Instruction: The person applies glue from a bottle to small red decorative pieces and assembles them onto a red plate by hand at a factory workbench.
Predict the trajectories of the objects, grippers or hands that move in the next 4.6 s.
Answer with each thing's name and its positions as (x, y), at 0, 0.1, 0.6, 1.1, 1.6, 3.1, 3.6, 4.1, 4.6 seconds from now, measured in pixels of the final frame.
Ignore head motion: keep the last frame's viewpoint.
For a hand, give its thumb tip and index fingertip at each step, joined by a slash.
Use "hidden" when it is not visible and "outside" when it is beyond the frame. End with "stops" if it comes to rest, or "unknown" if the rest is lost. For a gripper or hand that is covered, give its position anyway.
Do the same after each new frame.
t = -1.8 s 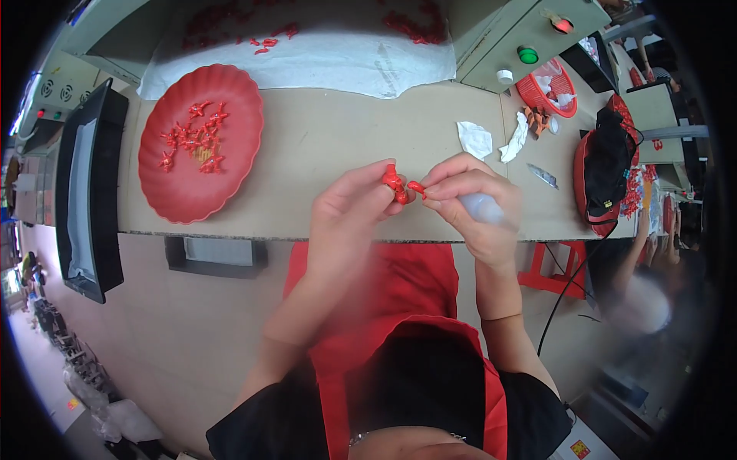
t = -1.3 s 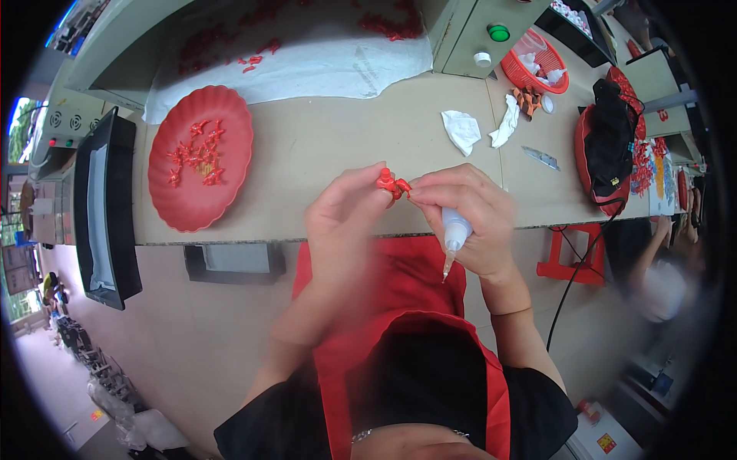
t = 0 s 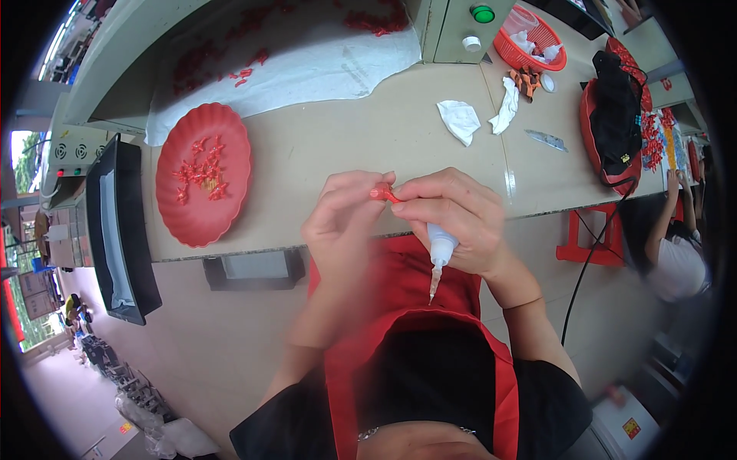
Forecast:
translucent glue bottle: (442, 243) (443, 242) (457, 228) (450, 198) (441, 186) (450, 213) (429, 226) stops
small red figurine: (381, 192) (380, 194) (381, 216) (383, 218) (382, 217) (362, 174) stops
tiny red figurine arm: (393, 198) (392, 200) (393, 215) (394, 213) (391, 209) hidden hidden hidden hidden
left hand: (380, 200)/(378, 190) (378, 202)/(378, 193) (374, 230)/(375, 203) (371, 234)/(377, 207) (372, 230)/(380, 204) (366, 187)/(354, 169) stops
right hand: (411, 209)/(408, 204) (411, 210)/(407, 207) (413, 219)/(412, 215) (408, 213)/(408, 207) (402, 211)/(405, 201) (434, 216)/(446, 175) (418, 225)/(416, 201) (413, 218)/(411, 197) (416, 219)/(413, 197)

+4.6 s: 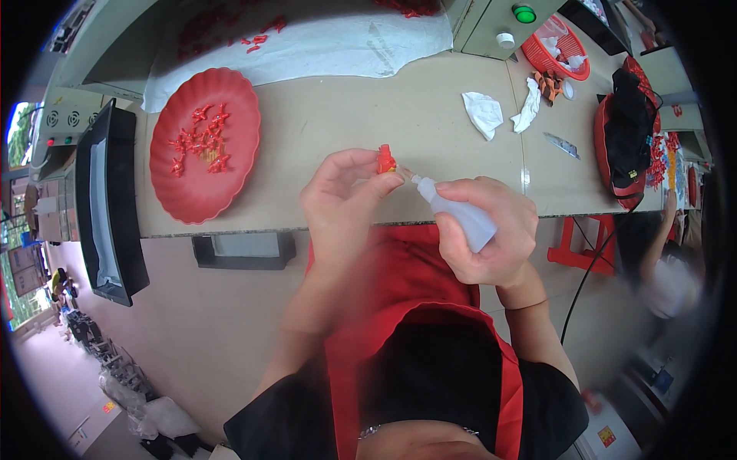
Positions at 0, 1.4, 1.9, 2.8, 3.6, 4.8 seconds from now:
translucent glue bottle: (462, 216) (465, 216) (374, 87) (361, 74) (437, 196) (401, 126)
small red figurine: (386, 160) (389, 164) (333, 153) (306, 155) (367, 176) (362, 159)
tiny red figurine arm: hidden hidden hidden (320, 104) (382, 183) hidden
left hand: (392, 177)/(377, 155) (395, 181)/(380, 159) (343, 168)/(327, 152) (314, 171)/(300, 157) (376, 188)/(350, 172) (368, 170)/(356, 153)
right hand: (447, 211)/(452, 188) (450, 211)/(451, 191) (366, 105)/(365, 83) (332, 99)/(326, 97) (403, 188)/(397, 177) (380, 160)/(382, 155)

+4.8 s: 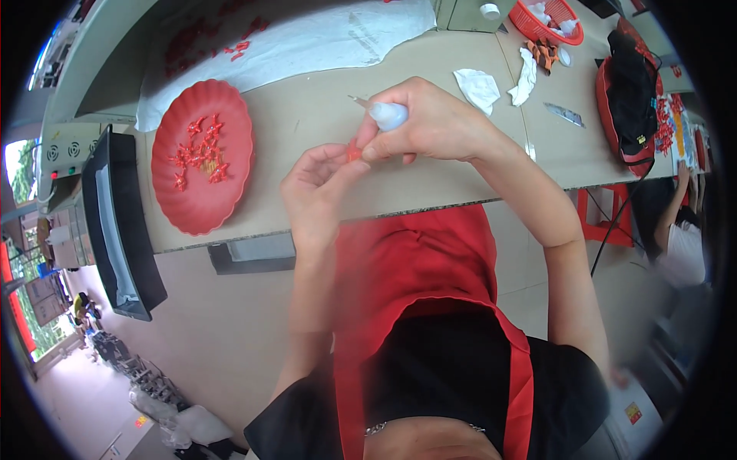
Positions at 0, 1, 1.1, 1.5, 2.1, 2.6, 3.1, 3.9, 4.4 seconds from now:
translucent glue bottle: (388, 115) (329, 97) (326, 95) (336, 96) (456, 185) (450, 179) (442, 173) (436, 165) (460, 134)
small red figurine: (354, 153) (342, 145) (340, 143) (340, 144) (390, 182) (390, 178) (382, 176) (378, 173) (378, 162)
tiny red figurine arm: hidden hidden hidden hidden (379, 164) (379, 163) (372, 161) (363, 159) (362, 152)
tiny red figurine arm: hidden hidden hidden hidden (406, 192) (405, 186) (398, 183) (394, 176) (395, 160)
left hand: (362, 163)/(348, 148) (331, 151)/(337, 143) (327, 148)/(334, 142) (327, 150)/(331, 141) (394, 190)/(374, 172) (391, 187)/(377, 169) (387, 186)/(371, 169) (380, 182)/(363, 166) (353, 162)/(386, 158)
right hand: (370, 152)/(373, 147) (338, 143)/(342, 134) (336, 141)/(340, 133) (343, 141)/(345, 136) (415, 199)/(418, 189) (413, 191)/(416, 182) (407, 189)/(409, 180) (403, 180)/(406, 172) (424, 144)/(424, 132)

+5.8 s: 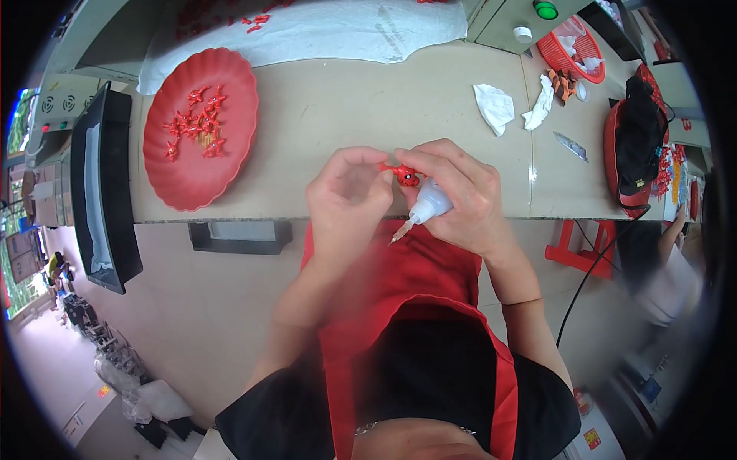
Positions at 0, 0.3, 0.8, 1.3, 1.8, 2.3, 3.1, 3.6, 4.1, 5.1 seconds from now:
translucent glue bottle: (431, 202) (432, 202) (434, 201) (434, 200) (435, 200) (433, 204) (432, 161) (443, 171) (469, 188) (523, 187)
small red figurine: (405, 176) (407, 175) (409, 174) (409, 174) (409, 174) (408, 177) (393, 149) (243, 126) stops
right hand: (414, 185)/(405, 157) (415, 186)/(406, 156) (415, 185)/(409, 155) (415, 185)/(408, 155) (415, 187)/(411, 156) (414, 187)/(410, 157) (401, 168)/(400, 129) (416, 177)/(413, 147) (443, 189)/(443, 164) (509, 205)/(523, 163)

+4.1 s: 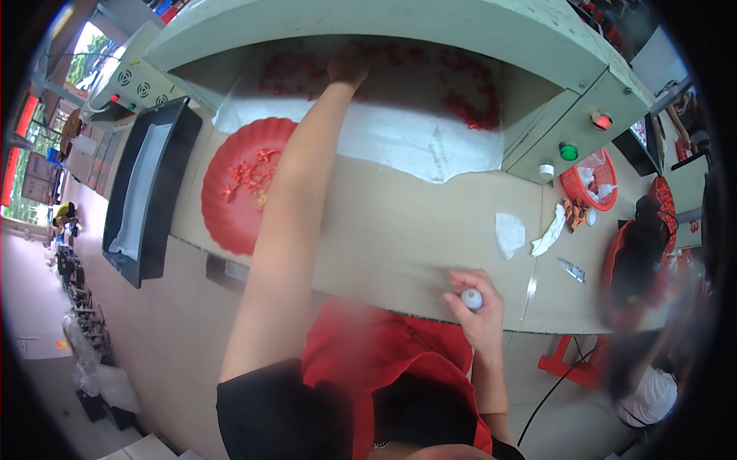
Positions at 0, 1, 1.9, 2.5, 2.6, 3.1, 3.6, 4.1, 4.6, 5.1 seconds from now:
translucent glue bottle: (471, 300) (509, 309) (471, 343) (470, 339) (471, 339) (471, 339) (472, 341) (474, 339) (472, 342) (495, 308)
small red figurine: hidden (440, 268) (423, 271) (422, 271) (424, 271) (425, 271) (427, 270) (427, 272) (426, 272) (412, 240)
left hand: (375, 51)/(364, 49) (415, 260)/(445, 258) (402, 265)/(427, 260) (402, 265)/(425, 257) (404, 263)/(427, 256) (403, 264)/(427, 256) (404, 263)/(428, 256) (405, 266)/(428, 256) (405, 267)/(426, 256) (404, 233)/(408, 227)
right hand: (450, 297)/(454, 277) (494, 322)/(513, 290) (458, 333)/(474, 321) (461, 330)/(471, 314) (462, 331)/(472, 314) (459, 328)/(472, 315) (458, 328)/(471, 319) (461, 328)/(475, 315) (463, 334)/(472, 319) (486, 311)/(501, 284)

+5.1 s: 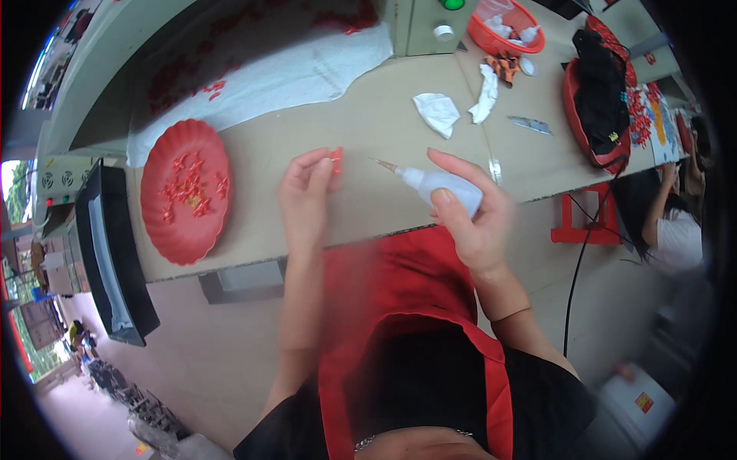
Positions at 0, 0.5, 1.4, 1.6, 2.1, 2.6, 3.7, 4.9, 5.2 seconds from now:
translucent glue bottle: (447, 190) (508, 170) (535, 161) (542, 170) (539, 182) (528, 179) (469, 262) (497, 250) (500, 249)
small red figurine: (336, 162) (318, 149) stops
orange and brown rag: (503, 67) (503, 67) (554, 119) (551, 127) (524, 98) (512, 89) (512, 89) hidden hidden
metal knife blade: (529, 124) (529, 124) (529, 124) (529, 124) (529, 124) (529, 124) (521, 127) (504, 210) (501, 207)
left hand: (324, 160)/(330, 152) (480, 114)/(482, 104) (540, 105)/(542, 103) (542, 118)/(539, 118) (520, 83)/(515, 85) (504, 96)/(501, 75) (483, 229)/(489, 237) (498, 215)/(500, 219) (499, 215)/(502, 219)
right hand: (438, 196)/(440, 160) (503, 172)/(510, 152) (528, 169)/(540, 136) (535, 175)/(544, 143) (535, 193)/(536, 160) (522, 189)/(530, 155) (537, 139)/(530, 124) (520, 224)/(514, 208) (513, 226)/(514, 206)

